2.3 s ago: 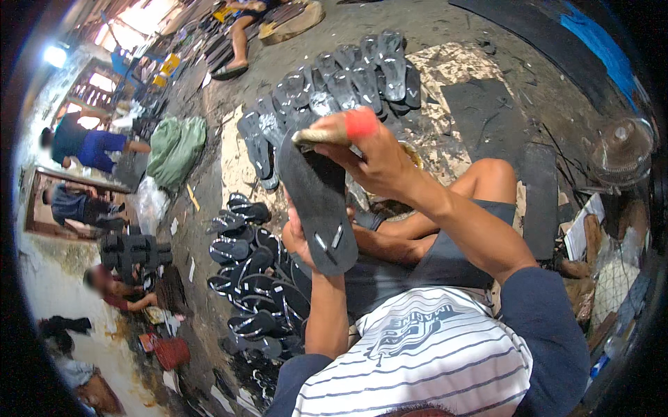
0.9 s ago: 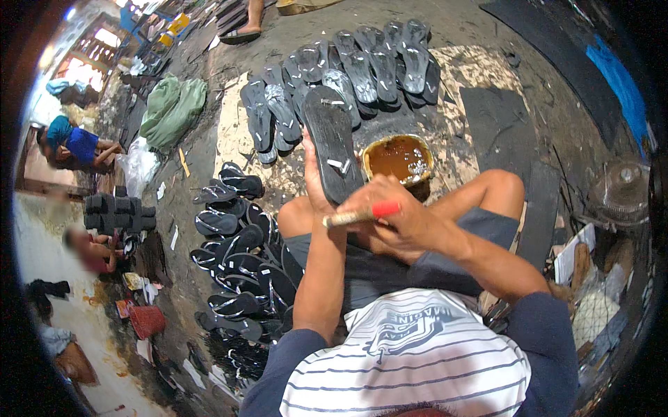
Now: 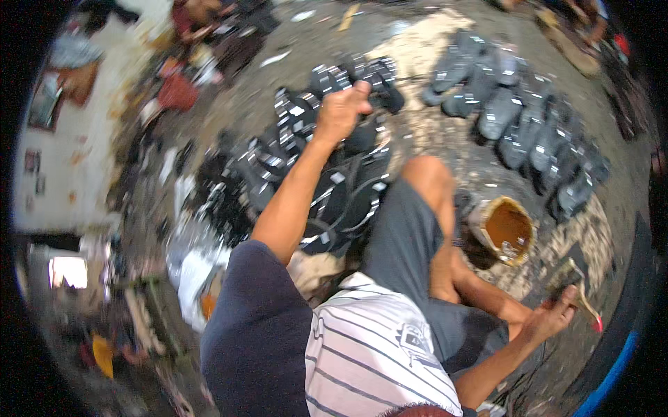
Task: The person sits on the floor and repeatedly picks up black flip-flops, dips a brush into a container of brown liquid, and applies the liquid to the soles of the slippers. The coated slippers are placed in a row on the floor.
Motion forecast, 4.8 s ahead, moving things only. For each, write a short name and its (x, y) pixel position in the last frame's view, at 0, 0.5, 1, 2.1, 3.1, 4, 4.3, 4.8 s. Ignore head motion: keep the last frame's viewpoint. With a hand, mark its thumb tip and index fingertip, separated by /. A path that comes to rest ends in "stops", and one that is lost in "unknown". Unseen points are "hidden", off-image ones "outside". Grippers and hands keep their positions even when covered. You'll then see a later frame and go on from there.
wooden brush with red tip: (575, 292) (525, 208) (528, 251) (593, 227) (534, 285) (570, 278) (568, 256) (538, 235)
black flip-flop: hidden (249, 163) (407, 166) (495, 243) (519, 171) (558, 105) stops
black flip-flop: hidden hidden hidden hidden hidden (237, 171) (248, 169) (393, 196)
left hand: (363, 89)/(364, 105) (264, 155)/(261, 162) (393, 193)/(392, 164) (457, 210)/(484, 210) (504, 145)/(516, 163) (255, 141)/(241, 140) (264, 184)/(246, 190) (381, 235)/(379, 192)
right hand: (571, 287)/(567, 282) (519, 210)/(519, 210) (528, 261)/(535, 255) (576, 226)/(585, 211) (513, 282)/(525, 269) (566, 271)/(561, 269) (550, 244)/(546, 242) (525, 241)/(531, 235)

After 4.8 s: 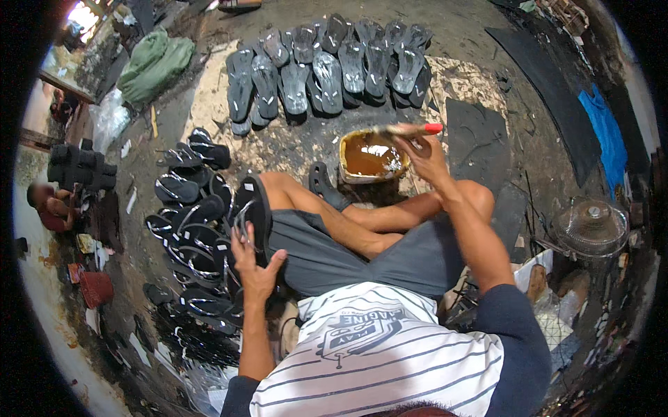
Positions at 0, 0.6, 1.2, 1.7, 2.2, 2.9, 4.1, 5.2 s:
wooden brush with red tip: (402, 131) (334, 106) (404, 91) (339, 222) (341, 185) (474, 130) (433, 140) (392, 81)
black flip-flop: (252, 219) (312, 178) (322, 183) (282, 134) (278, 110) (275, 69) stops
black flip-flop: hidden hidden hidden hidden hidden hidden (247, 198) (316, 174)
left hand: (283, 252)/(251, 225) (276, 167)/(315, 159) (290, 182)/(322, 167) (244, 139)/(294, 112) (256, 111)/(286, 105) (212, 133)/(214, 127) (267, 223)/(246, 200) (276, 187)/(291, 161)
right hand: (396, 146)/(397, 138) (313, 133)/(316, 114) (381, 103)/(381, 88) (321, 241)/(313, 221) (320, 215)/(314, 194) (459, 131)/(459, 133) (433, 145)/(436, 140) (364, 96)/(370, 75)

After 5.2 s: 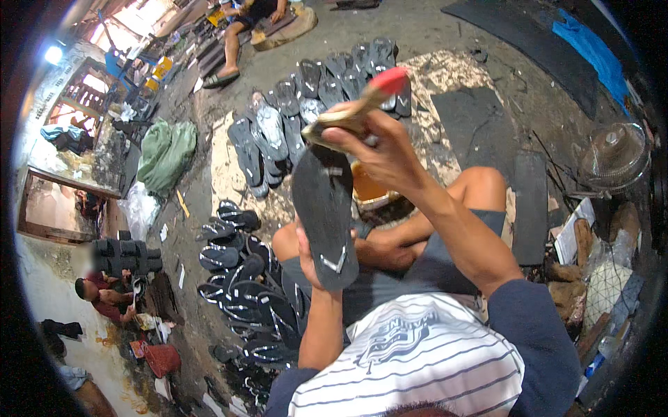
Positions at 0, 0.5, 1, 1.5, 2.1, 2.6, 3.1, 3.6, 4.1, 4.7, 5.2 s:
wooden brush with red tip: (350, 115) (355, 238) (356, 220) (455, 139) (432, 122) (382, 162) (418, 99) (325, 144) (321, 124) (306, 143) (316, 131)
black flip-flop: (324, 214) (297, 195) (312, 174) (299, 127) stops
black flip-flop: hidden hidden hidden hidden (274, 316) (268, 288) (274, 244) (326, 227) (311, 219) (330, 209) (322, 190)
left hand: (295, 234)/(303, 209) (275, 204)/(287, 179) (292, 180)/(313, 166) (282, 152)/(289, 148) (282, 319)/(268, 324) (262, 307)/(262, 302) (264, 256)/(269, 234) (294, 236)/(312, 209) (278, 232)/(306, 201) (297, 202)/(316, 176) (291, 196)/(304, 171)
right hand: (330, 138)/(331, 117) (341, 263)/(335, 244) (348, 238)/(340, 224) (432, 145)/(435, 136) (415, 122)/(412, 133) (382, 170)/(383, 161) (406, 99)/(402, 101) (312, 174)/(309, 156) (314, 149)/(309, 128) (309, 168)/(307, 153) (316, 147)/(311, 133)

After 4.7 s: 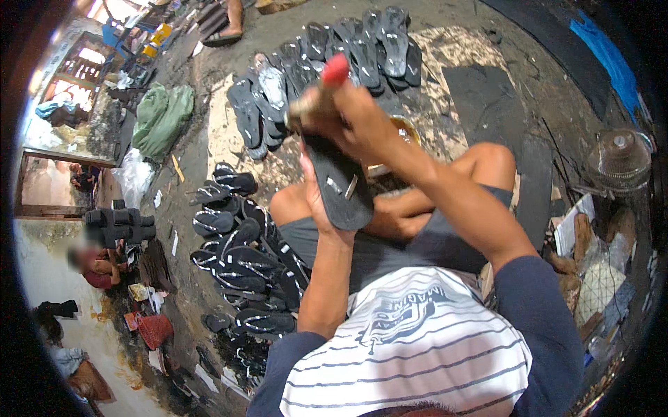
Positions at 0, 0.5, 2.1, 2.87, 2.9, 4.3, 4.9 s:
wooden brush with red tip: (313, 99) (324, 88) (385, 131) (318, 114) (320, 125) (316, 107) (362, 165)
black flip-flop: (334, 172) (326, 150) (327, 67) stops
black flip-flop: hidden hidden (223, 255) (319, 193) (318, 191) (346, 176) (320, 132)
left hand: (299, 163)/(320, 136) (292, 156)/(308, 130) (233, 269)/(227, 266) (281, 193)/(302, 170) (284, 189)/(307, 168) (310, 158)/(334, 136) (295, 145)/(322, 127)
right hand: (315, 126)/(313, 109) (323, 105)/(319, 90) (386, 140)/(387, 130) (324, 130)/(326, 116) (312, 148)/(311, 129) (321, 136)/(314, 118) (352, 189)/(348, 166)

